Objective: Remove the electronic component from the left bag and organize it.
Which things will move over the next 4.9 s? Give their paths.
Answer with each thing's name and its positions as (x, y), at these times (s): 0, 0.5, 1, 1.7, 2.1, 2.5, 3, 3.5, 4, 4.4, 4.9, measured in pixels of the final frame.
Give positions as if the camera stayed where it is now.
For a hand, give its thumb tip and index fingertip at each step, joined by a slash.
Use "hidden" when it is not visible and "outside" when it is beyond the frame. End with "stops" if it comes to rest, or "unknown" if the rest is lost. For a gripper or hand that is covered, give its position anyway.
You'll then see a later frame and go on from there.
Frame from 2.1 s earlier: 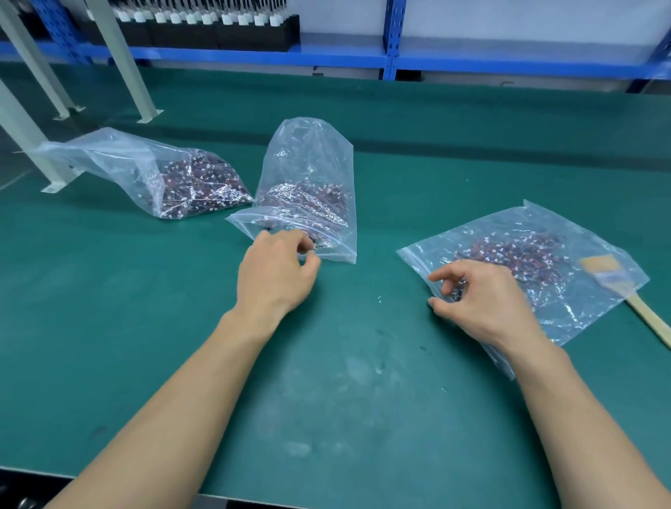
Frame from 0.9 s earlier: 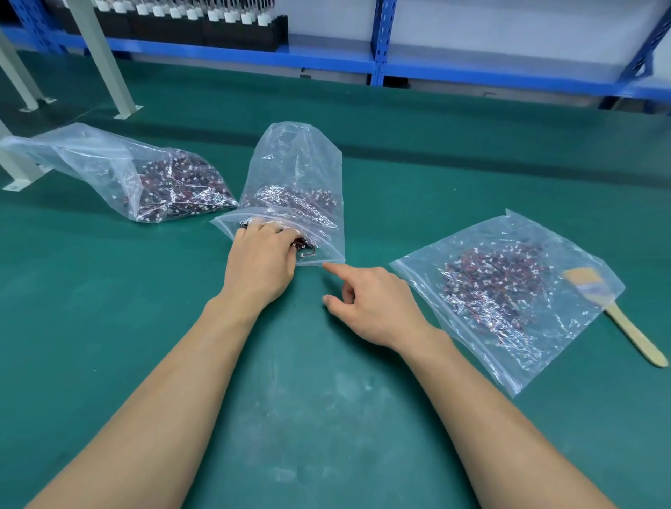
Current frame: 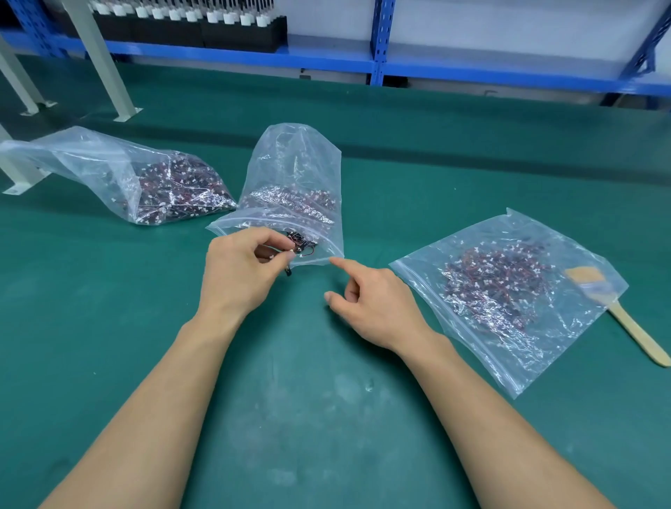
small circuit board with wire: hidden hidden (316, 313) (289, 327) (288, 317) (287, 307) stops
small circuit board with wire: hidden hidden hidden hidden hidden (322, 277) (319, 302) (328, 319) stops
small circuit board with wire: (287, 262) (333, 271) (332, 290) (334, 299) (331, 307) (340, 285) (364, 277) (347, 291) (360, 268) (356, 291) (356, 313)
small circuit board with wire: hidden hidden hidden hidden hidden hidden hidden hidden (328, 293) (307, 295) (274, 300)
left hand: (289, 256)/(292, 250) (319, 281)/(314, 269) (314, 306)/(318, 280) (294, 318)/(300, 294) (313, 298)/(327, 285) (310, 279)/(314, 275) (310, 288)/(318, 280) (324, 299)/(331, 280) (328, 291)/(330, 285) (310, 286)/(312, 287) (274, 291)/(280, 293)
right hand: (328, 290)/(327, 254) (329, 271)/(334, 259) (340, 281)/(342, 291) (345, 282)/(345, 292) (339, 289)/(338, 298) (354, 276)/(349, 284) (374, 266)/(370, 277) (354, 276)/(352, 288) (373, 253)/(366, 259) (362, 280)/(361, 291) (353, 289)/(361, 308)

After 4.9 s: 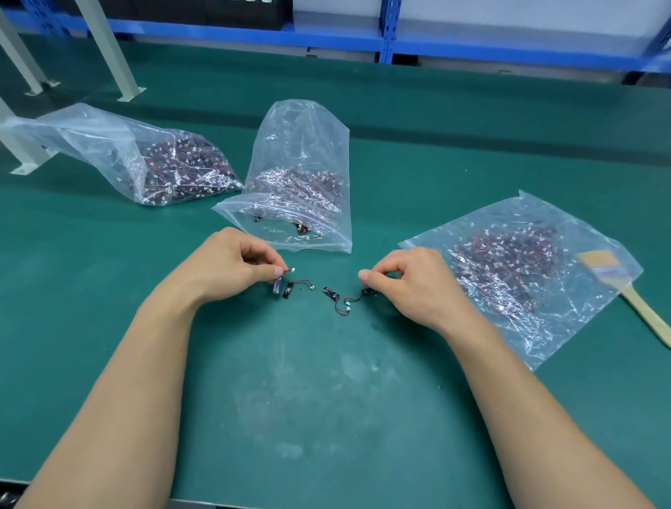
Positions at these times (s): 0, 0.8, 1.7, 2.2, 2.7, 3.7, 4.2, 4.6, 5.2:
small circuit board with wire: (334, 299) (334, 299) (334, 299) (334, 299) (334, 299) (326, 300) (320, 300) stops
small circuit board with wire: (363, 294) (366, 294) (366, 294) (366, 294) (352, 291) (351, 285) (347, 296) stops
left hand: (280, 271)/(286, 272) (309, 242)/(320, 237) (239, 262)/(255, 268) (298, 281)/(299, 273) (310, 276)/(310, 278) (331, 293)/(332, 289) (288, 235)/(303, 224) (293, 228)/(310, 211) (303, 225)/(309, 217)
right hand: (360, 270)/(368, 289) (365, 256)/(372, 272) (365, 258)/(370, 274) (359, 298)/(355, 287) (356, 293)/(354, 294) (348, 292)/(352, 290) (344, 279)/(353, 289) stops

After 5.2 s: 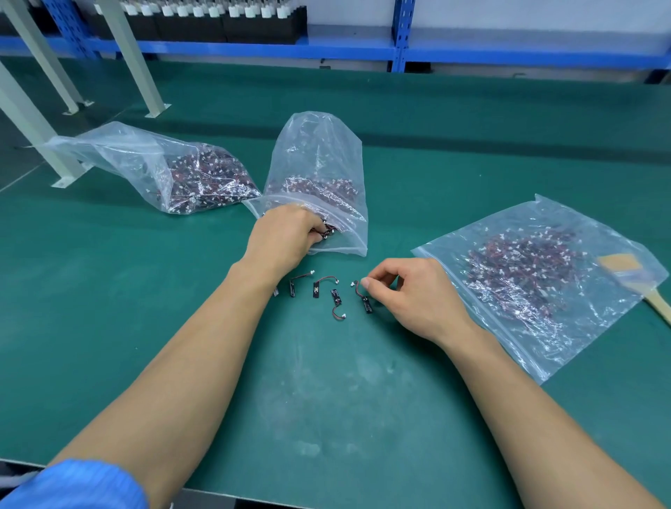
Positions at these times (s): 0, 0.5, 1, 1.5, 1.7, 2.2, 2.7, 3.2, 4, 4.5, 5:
small circuit board with wire: hidden hidden hidden hidden hidden hidden hidden hidden hidden (313, 280) (289, 320)
small circuit board with wire: hidden (320, 231) (326, 257) (338, 274) (340, 269) (346, 266) (347, 268) (340, 275) (338, 280) (343, 269) (343, 268)
left hand: (319, 232)/(325, 224) (308, 227)/(311, 224) (308, 249)/(315, 244) (334, 267)/(335, 268) (329, 264)/(329, 265) (332, 266)/(329, 258) (329, 263)/(329, 256) (327, 275)/(325, 262) (331, 298)/(327, 263) (306, 286)/(304, 268) (294, 316)/(294, 304)
right hand: (363, 280)/(369, 289) (366, 278)/(370, 288) (351, 281)/(355, 259) (338, 282)/(342, 277) (347, 274)/(347, 270) (357, 267)/(349, 265) (357, 275)/(348, 265) (347, 281)/(343, 276) (344, 283)/(341, 281) (349, 274)/(346, 272) (353, 273)/(350, 270)

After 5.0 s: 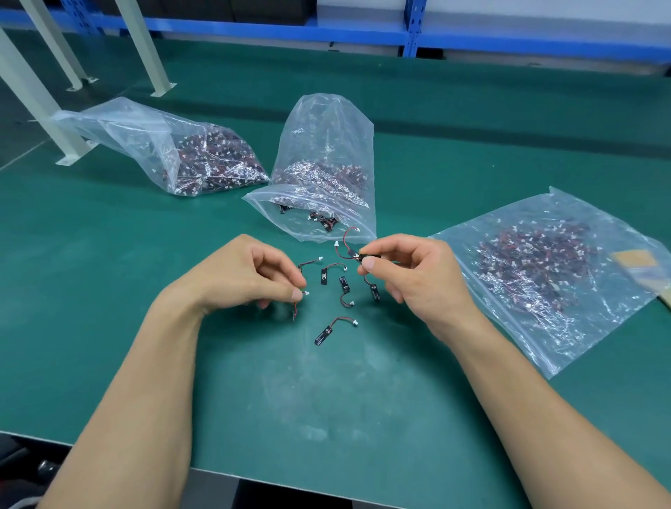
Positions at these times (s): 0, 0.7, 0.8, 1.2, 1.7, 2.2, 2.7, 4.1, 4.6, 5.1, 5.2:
small circuit board with wire: (297, 305) (313, 318) (311, 319) stops
small circuit board with wire: hidden hidden hidden (336, 262) (320, 267) (277, 303) stops
small circuit board with wire: (354, 254) (348, 259) (349, 259) (344, 269) (356, 248) (362, 303) (370, 336) (378, 337) stops
small circuit board with wire: hidden hidden hidden hidden hidden hidden hidden hidden (352, 245) (382, 275) (384, 277)
left hand: (302, 302)/(302, 290) (317, 319)/(308, 309) (318, 319)/(313, 311) (341, 276)/(349, 258) (323, 277)/(320, 279) (278, 294)/(273, 307) (291, 277)/(273, 285) (325, 207)/(325, 207) (347, 241)/(347, 244) (368, 268)/(371, 262) (362, 270)/(369, 262)
right hand: (364, 260)/(362, 256) (359, 265)/(357, 261) (358, 266)/(356, 262) (353, 271)/(348, 269) (367, 249)/(363, 251) (371, 292)/(373, 295) (375, 334)/(383, 325) (374, 284)/(380, 299) (375, 267)/(379, 269) (382, 266)/(380, 276) (385, 268)/(384, 281)

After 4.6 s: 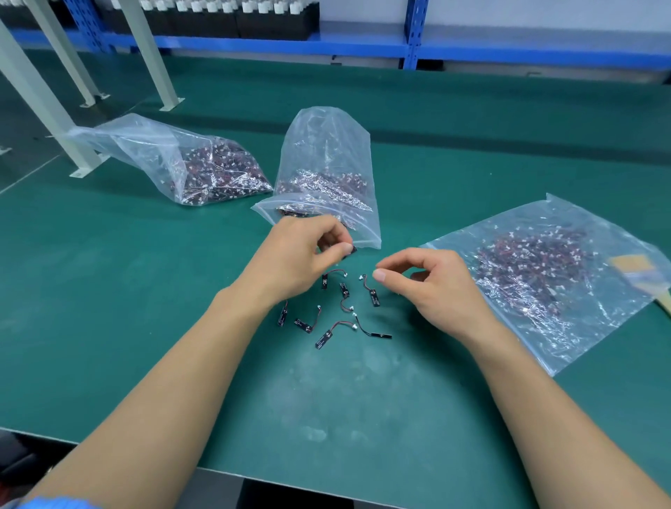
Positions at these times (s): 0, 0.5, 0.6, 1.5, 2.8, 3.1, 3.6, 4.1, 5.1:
small circuit board with wire: (349, 251) (377, 280) (380, 281) (401, 321) stops
left hand: (346, 248)/(346, 251) (367, 273)/(370, 267) (361, 275)/(368, 268) (306, 239)/(307, 242) (300, 237)/(303, 241) (298, 235)/(301, 239) (292, 232)/(294, 238) (295, 235)/(298, 240) (297, 236)/(299, 241)
right hand: (373, 272)/(377, 274) (380, 271)/(378, 281) (383, 274)/(382, 286) (396, 312)/(407, 323) (388, 307)/(380, 305) (423, 258)/(421, 263) (429, 253)/(428, 262) stops

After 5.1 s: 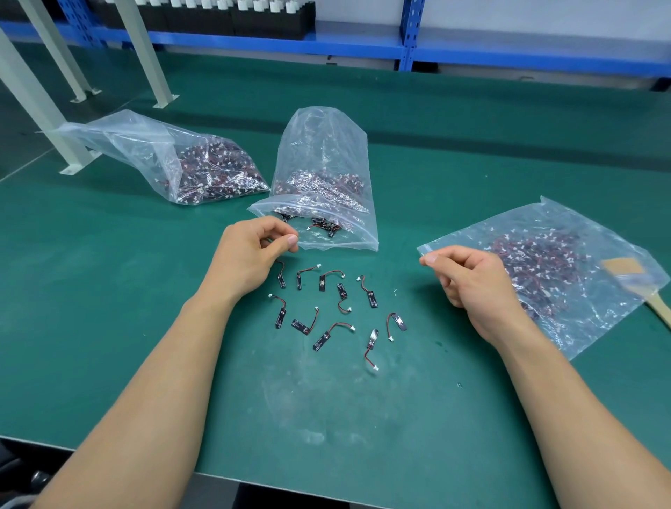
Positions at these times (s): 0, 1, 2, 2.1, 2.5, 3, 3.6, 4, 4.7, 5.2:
small circuit board with wire: (371, 346) (371, 346) (371, 346) (371, 346) (371, 346) (371, 346) (371, 346) (371, 363) hidden hidden
small circuit board with wire: (395, 321) (395, 321) (395, 321) (395, 321) (395, 321) (395, 321) (395, 321) (395, 321) (402, 306) (400, 305)
left hand: (294, 236)/(296, 242) (294, 238)/(297, 243) (294, 239)/(297, 244) (294, 239)/(297, 244) (295, 240)/(298, 244) (295, 239)/(297, 244) (317, 269)/(319, 256) (404, 356)/(398, 272) (411, 335)/(404, 292) (386, 317)/(371, 267)
right hand: (426, 258)/(424, 266) (425, 258)/(424, 267) (424, 259)/(423, 268) (425, 258)/(423, 267) (425, 259)/(423, 268) (424, 259)/(422, 268) (425, 253)/(424, 262) (457, 255)/(459, 260) (466, 288)/(456, 274) (479, 276)/(468, 278)

